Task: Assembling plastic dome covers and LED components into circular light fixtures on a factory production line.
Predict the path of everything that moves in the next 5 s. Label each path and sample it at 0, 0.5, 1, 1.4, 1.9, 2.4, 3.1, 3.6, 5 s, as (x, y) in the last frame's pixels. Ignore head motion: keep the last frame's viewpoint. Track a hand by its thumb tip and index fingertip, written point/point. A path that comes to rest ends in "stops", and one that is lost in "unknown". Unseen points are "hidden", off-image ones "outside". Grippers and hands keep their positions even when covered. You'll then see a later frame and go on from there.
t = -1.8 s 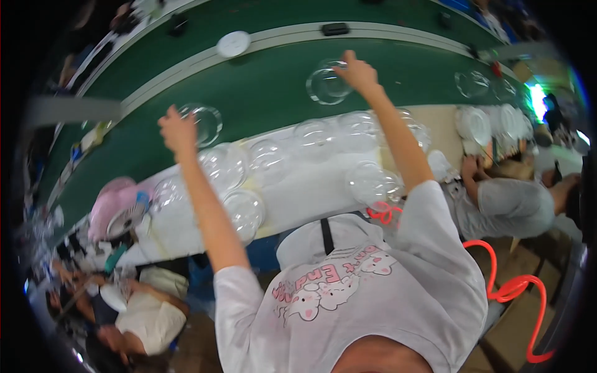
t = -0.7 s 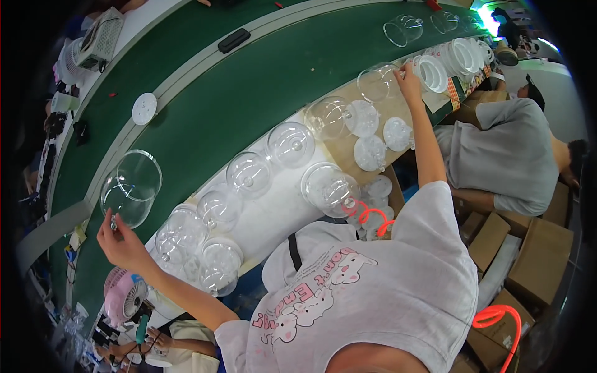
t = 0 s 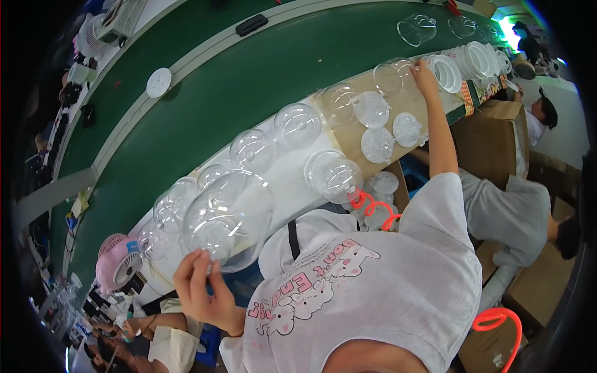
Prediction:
clear plastic dome cover: (228, 220) (276, 211) (272, 194) (268, 194) (271, 192) (272, 193) (270, 195) stops
clear crystal ornament on a disc: (371, 109) (371, 109) (371, 109) (371, 109) (374, 111) (399, 111) (309, 150) (211, 209) (226, 264)
white ring base: (445, 74) (445, 74) (445, 74) (445, 74) (445, 74) (445, 74) (445, 74) (439, 72) (412, 22)
left hand: (211, 260)/(204, 253) (276, 236)/(274, 229) (272, 212)/(272, 205) (269, 210)/(267, 203) (277, 207)/(275, 199) (277, 209)/(270, 196) (275, 175)/(281, 158) (196, 230)/(208, 208) (211, 288)/(213, 254)
right hand: (409, 66)/(417, 64) (410, 66)/(416, 64) (409, 71)/(416, 69) (409, 71)/(423, 68) (385, 106)/(387, 101) (418, 100)/(415, 103) (366, 197)/(359, 182) (432, 85)/(429, 82) (477, 37)/(463, 30)

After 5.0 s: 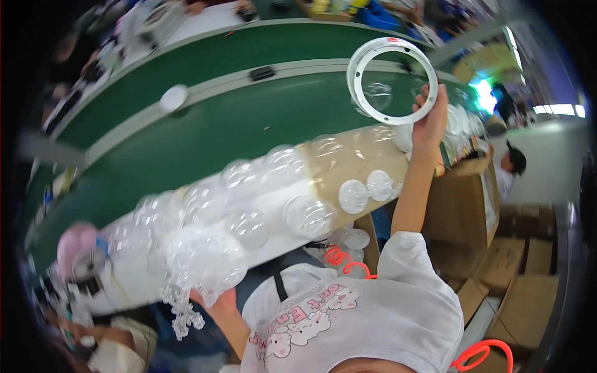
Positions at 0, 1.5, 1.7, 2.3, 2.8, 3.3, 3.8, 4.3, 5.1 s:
clear plastic dome cover: (247, 227) (247, 227) (247, 227) (247, 227) (247, 227) (247, 227) (247, 227) (253, 226) (150, 309)
clear crystal ornament on a disc: (201, 270) (184, 320) (170, 308) (154, 281) (153, 278) (156, 276) (155, 275) stops
white ring base: (393, 81) (157, 325) (147, 316) (157, 276) (159, 274) (160, 274) (163, 269) stops
left hand: (179, 291)/(191, 255) (189, 332)/(177, 319) (159, 332)/(153, 313) (160, 288)/(159, 282) (164, 285)/(156, 280) (165, 284)/(158, 278) (168, 281)/(159, 276) (165, 280)/(160, 280) (159, 298)/(156, 293)
right hand: (439, 87)/(429, 84) (193, 339)/(185, 323) (171, 312)/(169, 303) (147, 284)/(148, 273) (145, 283)/(146, 273) (147, 282)/(147, 274) (148, 287)/(146, 277) (261, 216)/(277, 207) (158, 316)/(159, 311)

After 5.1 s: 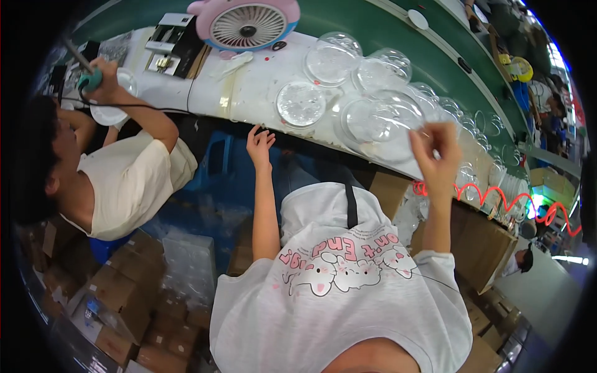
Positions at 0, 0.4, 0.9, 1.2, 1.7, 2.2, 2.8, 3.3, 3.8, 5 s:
clear plastic dome cover: (384, 125) (338, 106) (268, 171) (222, 177) (262, 161) (271, 157) (271, 155) (274, 149) (271, 157) (263, 158)
left hand: (263, 133)/(258, 127) (284, 128)/(275, 116) (225, 158)/(243, 164) (235, 146)/(231, 156) (290, 132)/(277, 114) (295, 133)/(278, 106) (293, 133)/(282, 120) (292, 133)/(287, 131) (289, 136)/(284, 126) (214, 130)/(220, 127)
right hand: (419, 139)/(432, 136) (374, 110)/(392, 108) (291, 200)/(293, 185) (295, 124)/(287, 118) (315, 110)/(313, 109) (317, 111)/(310, 109) (303, 120)/(306, 118) (308, 118)/(305, 118) (327, 96)/(331, 95) (302, 164)/(305, 138)

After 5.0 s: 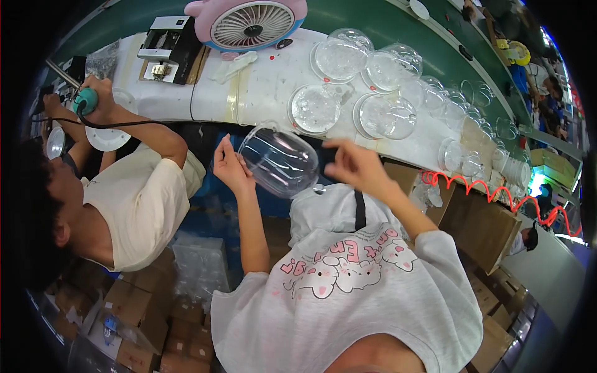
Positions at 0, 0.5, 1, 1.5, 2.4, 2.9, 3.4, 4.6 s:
clear plastic dome cover: (280, 162) (338, 116) (323, 107) (319, 107) (321, 108) (320, 106) (330, 120) (326, 119)
left hand: (228, 138)/(233, 134) (284, 116)/(285, 110) (302, 141)/(284, 122) (302, 140)/(284, 120) (320, 134)/(287, 107) (317, 136)/(288, 109) (326, 142)/(294, 124) unknown
right hand: (329, 172)/(330, 144) (360, 132)/(371, 119) (343, 104)/(350, 96) (332, 107)/(340, 97) (333, 119)/(343, 98) (327, 110)/(334, 98) (349, 124)/(353, 114) (338, 119)/(345, 113)

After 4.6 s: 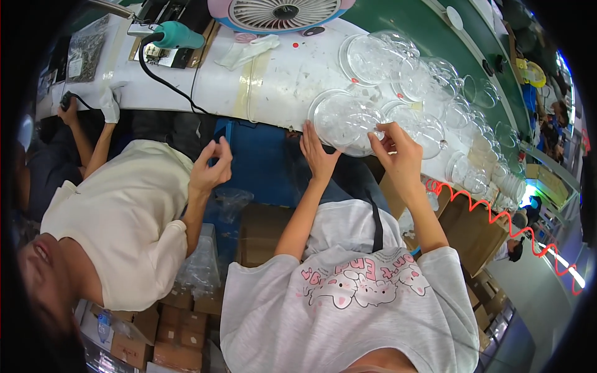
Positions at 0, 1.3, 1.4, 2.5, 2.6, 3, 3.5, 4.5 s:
clear plastic dome cover: (348, 123) (349, 123) (348, 122) (347, 122) (346, 123) (359, 123) (364, 125) (364, 125)
white ring base: hidden (333, 118) (333, 118) (333, 119) (332, 120) (348, 120) stops
right hand: (373, 137)/(381, 131) (375, 138)/(382, 131) (375, 137)/(384, 130) (371, 138)/(380, 131) (369, 138)/(379, 131) (386, 147)/(399, 128) (466, 332)/(473, 347) (476, 162)/(483, 159)

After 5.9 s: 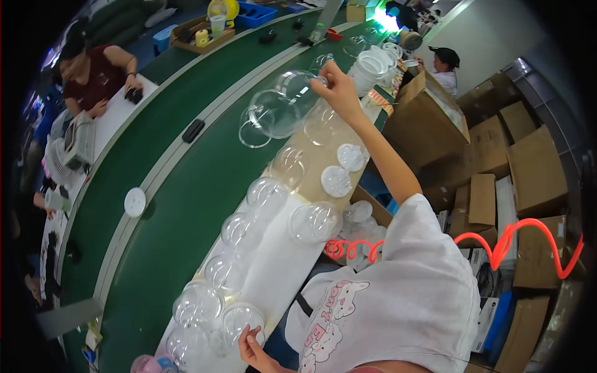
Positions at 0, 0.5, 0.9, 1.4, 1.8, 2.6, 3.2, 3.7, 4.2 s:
clear plastic dome cover: (285, 104) (324, 120) (323, 121) (322, 124) (321, 122) (345, 141) (345, 137) (334, 147) (347, 151)
left hand: (248, 336)/(248, 328) (243, 317)/(242, 308) (239, 311)/(239, 302) unknown
right hand: (311, 84)/(325, 81) (336, 107)/(345, 109) (336, 108)/(344, 111) (333, 107)/(342, 110) (330, 104)/(340, 107) (362, 138)/(376, 134) (343, 154)/(351, 137) (325, 169)/(333, 153) (361, 109)/(362, 110)

